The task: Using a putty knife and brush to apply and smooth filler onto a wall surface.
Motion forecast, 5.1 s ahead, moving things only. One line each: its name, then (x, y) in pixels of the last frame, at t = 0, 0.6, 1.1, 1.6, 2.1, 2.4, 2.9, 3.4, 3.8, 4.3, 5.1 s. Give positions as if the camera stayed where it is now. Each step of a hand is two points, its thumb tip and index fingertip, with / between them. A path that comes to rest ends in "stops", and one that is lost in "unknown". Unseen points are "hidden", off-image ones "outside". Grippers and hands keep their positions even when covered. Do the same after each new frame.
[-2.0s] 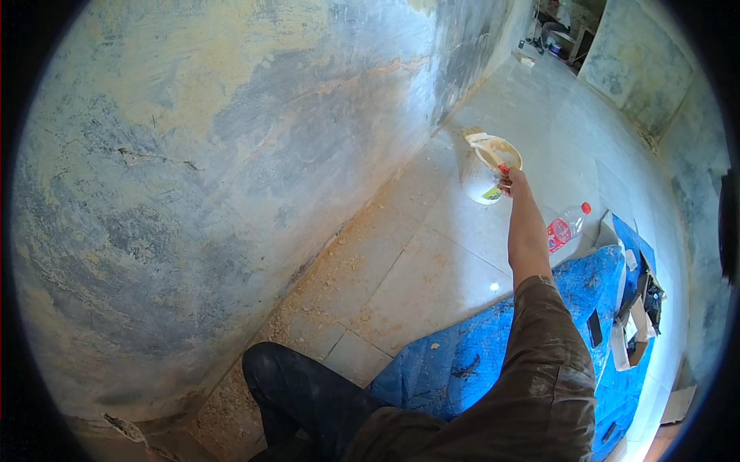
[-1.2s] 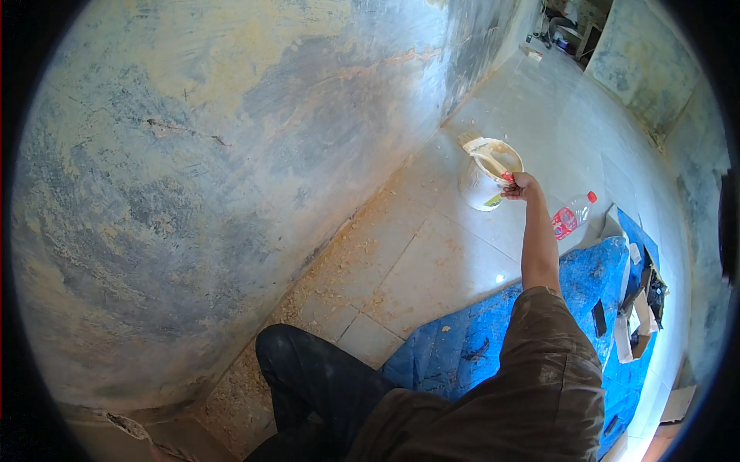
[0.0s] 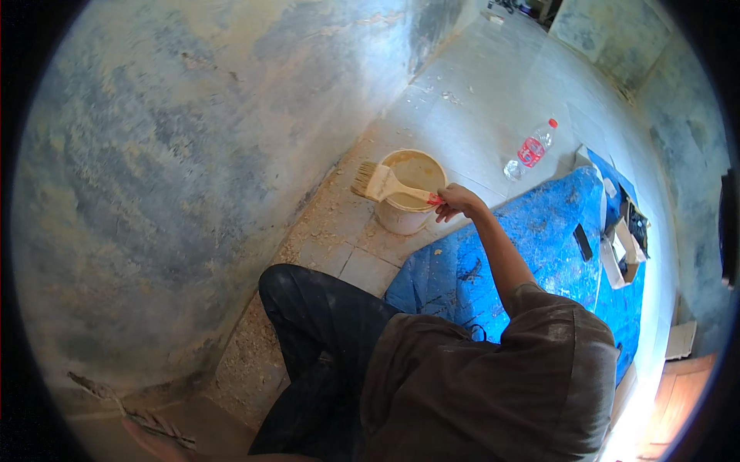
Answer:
white plastic bucket: (408, 194) (394, 203) stops
wide wooden brush with red tip: (392, 187) (391, 182) (420, 160) (411, 180) (412, 178) (410, 175) (412, 175) (412, 177) (412, 167) (387, 155) (366, 107)
filler-crusted putty trowel: (125, 410) (142, 418) (143, 425) (142, 426) (142, 424) (144, 429) (144, 429) (145, 430) (148, 431) (151, 437) (152, 444)
left hand: (122, 425)/(121, 416) (145, 430)/(150, 417) (145, 436)/(150, 424) (144, 438)/(153, 426) (144, 438)/(152, 426) (146, 442)/(153, 429) (147, 441)/(153, 430) (149, 444)/(156, 432) (156, 446)/(165, 436) (160, 448)/(171, 438) (161, 451)/(173, 446)
right hand: (430, 192)/(433, 207) (408, 197)/(413, 186) (441, 165)/(445, 159) (424, 172)/(421, 170) (428, 170)/(427, 166) (429, 170)/(432, 164) (425, 178)/(434, 177) (425, 179)/(425, 170) (426, 167)/(431, 168) (394, 154)/(400, 156) (386, 107)/(397, 117)

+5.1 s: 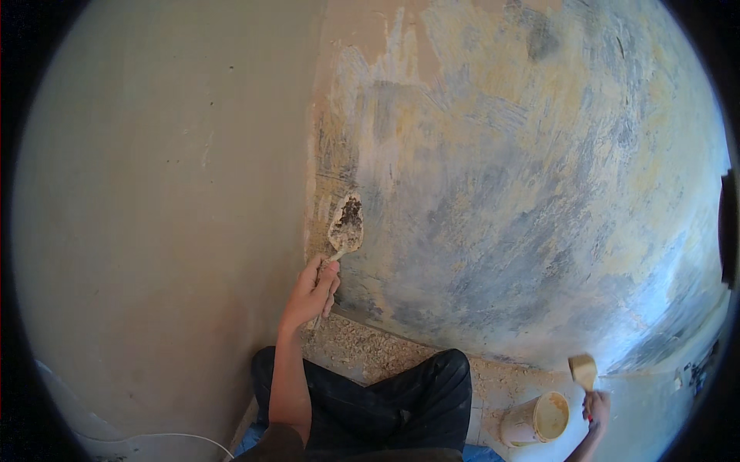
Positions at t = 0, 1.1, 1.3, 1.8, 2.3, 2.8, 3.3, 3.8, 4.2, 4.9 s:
wide wooden brush with red tip: (585, 377) (346, 69) (360, 5) outside (366, 133) (347, 208) (343, 241) (375, 123) (386, 123) (409, 124)
filler-crusted putty trowel: (338, 254) (329, 282) (338, 279) (359, 278) (389, 300) (424, 331) (420, 335) (412, 311) (405, 290) (377, 262)
left hand: (334, 262)/(334, 274) (333, 291)/(321, 291) (344, 287)/(331, 289) (357, 295)/(341, 294) (390, 306)/(379, 304) (420, 342)/(407, 342) (415, 341)/(412, 343) (416, 340)/(413, 340) (404, 294)/(394, 303) (378, 267)/(372, 277)
right hand: (590, 388)/(586, 400) (356, 52)/(357, 50) outside outside (348, 154)/(344, 152) (353, 217)/(356, 225) (334, 239)/(337, 234) (351, 100)/(355, 98) outside (407, 132)/(403, 135)

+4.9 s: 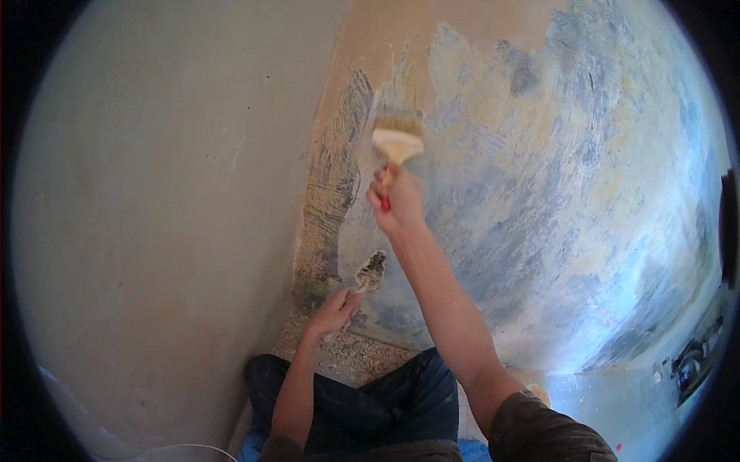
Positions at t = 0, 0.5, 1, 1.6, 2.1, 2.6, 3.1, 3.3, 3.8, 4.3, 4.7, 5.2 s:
wide wooden brush with red tip: (395, 148) (390, 141) (410, 20) (420, 71) (427, 121) (431, 148) (435, 172) (448, 155) (500, 90) (541, 40) (519, 137) (551, 51)
filler-crusted putty trowel: (357, 290) (357, 293) (361, 294) (360, 296) (361, 295) (369, 297) (368, 297) (368, 300) (370, 301) stops
left hand: (361, 295)/(354, 304) (362, 297)/(352, 306) (363, 300)/(354, 309) (363, 301)/(353, 310) (364, 301)/(355, 309) (371, 304)/(359, 313) (372, 302)/(359, 311) (371, 304)/(358, 313) stops
right hand: (392, 157)/(389, 161) (418, 151)/(417, 147) outside (421, 50)/(422, 50) (447, 117)/(449, 116) outside (453, 193)/(455, 196) (474, 159)/(473, 159) outside (552, 55)/(545, 47) (547, 147)/(546, 149) (574, 38)/(570, 31)

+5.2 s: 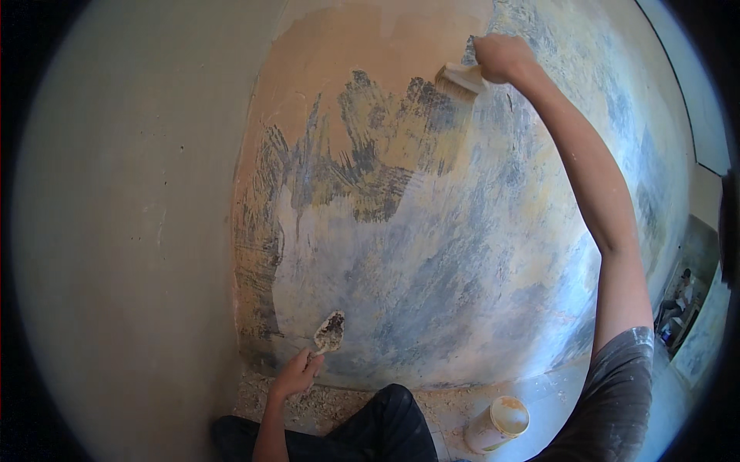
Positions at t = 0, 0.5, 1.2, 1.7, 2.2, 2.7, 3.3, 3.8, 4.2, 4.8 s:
wide wooden brush with red tip: (466, 79) (481, 6) (422, 171) (442, 90) (415, 125) (372, 186) (388, 38) (362, 109) (332, 213) (355, 349)
filler-crusted putty trowel: (319, 352) (318, 353) (315, 348) (312, 348) (309, 347) (304, 344) (307, 346) (309, 348) (304, 352) (282, 364)
left hand: (322, 358)/(311, 366) (322, 359)/(312, 367) (319, 354)/(310, 362) (314, 353)/(305, 364) (311, 353)/(304, 362) (307, 351)/(302, 358) (311, 353)/(302, 361) (313, 354)/(306, 365) (310, 356)/(303, 365) (276, 364)/(279, 371)
right hand: (490, 62)/(487, 55) (492, 5)/(497, 9) (447, 188)/(445, 188) (456, 65)/(458, 65) (428, 34)/(435, 38) (387, 214)/(387, 220) (386, 13)/(389, 17) (361, 32)/(364, 31) (363, 231)/(367, 229) (374, 369)/(370, 372)

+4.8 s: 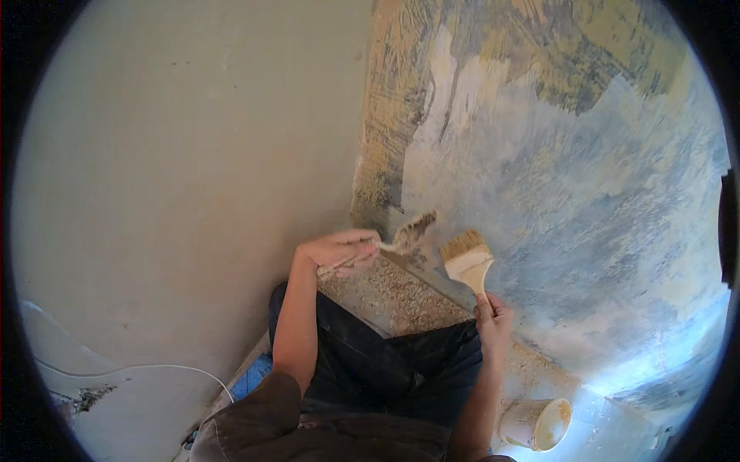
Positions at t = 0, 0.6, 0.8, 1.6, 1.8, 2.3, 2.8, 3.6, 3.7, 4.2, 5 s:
wide wooden brush with red tip: (472, 269) (422, 294) (423, 294) (560, 357) (582, 407) (558, 404) stops
filler-crusted putty trowel: (382, 246) (347, 195) (351, 196) (342, 225) (357, 236) (350, 244) (365, 246) (432, 228) (429, 228) (443, 239) (539, 179)
left hand: (375, 244)/(374, 253) (333, 195)/(343, 207) (336, 196)/(345, 208) (335, 212)/(338, 213) (346, 233)/(354, 234) (341, 238)/(346, 242) (356, 242)/(365, 246) (433, 240)/(432, 245) (434, 242)/(428, 242) (443, 258)/(441, 253) (448, 259)/(456, 250)
right hand: (481, 294)/(475, 295) (431, 319)/(426, 328) (431, 320)/(427, 333) (556, 389)/(546, 394) (562, 426)/(553, 433) (545, 415)/(542, 425) (541, 419)/(544, 426) (423, 291)/(429, 277) (419, 287)/(424, 267) (423, 280)/(432, 260) (527, 239)/(548, 218)

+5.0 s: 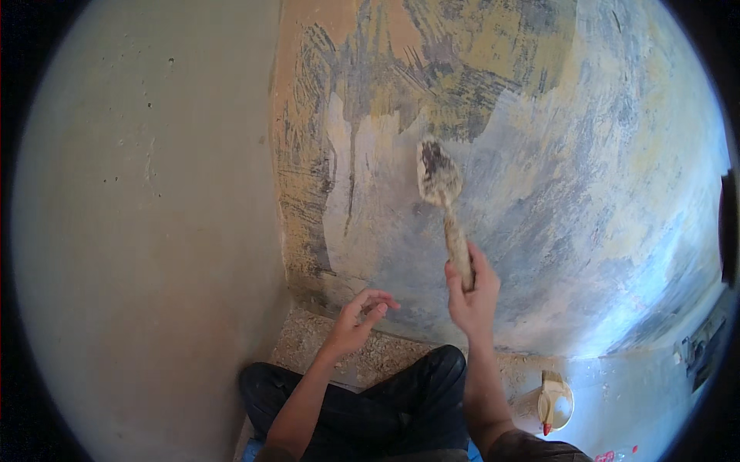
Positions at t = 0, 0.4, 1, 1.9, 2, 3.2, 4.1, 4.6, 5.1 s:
filler-crusted putty trowel: (447, 210) (446, 154) (442, 145) (435, 134) (433, 129) (438, 131) (435, 125) stops
left hand: (386, 307)/(391, 296) (373, 302)/(378, 296) (384, 280)/(389, 271) (422, 324)/(423, 255) (420, 323)/(421, 254) (417, 327)/(421, 258) (411, 318)/(411, 253) (407, 315)/(406, 249) (407, 312)/(405, 246)
right hand: (452, 267)/(466, 242) (455, 213)/(469, 165) (449, 201)/(455, 155) (443, 190)/(447, 144) (442, 188)/(446, 143) (450, 180)/(455, 136) (449, 176)/(453, 135) (443, 170)/(447, 129) (443, 173)/(448, 129)

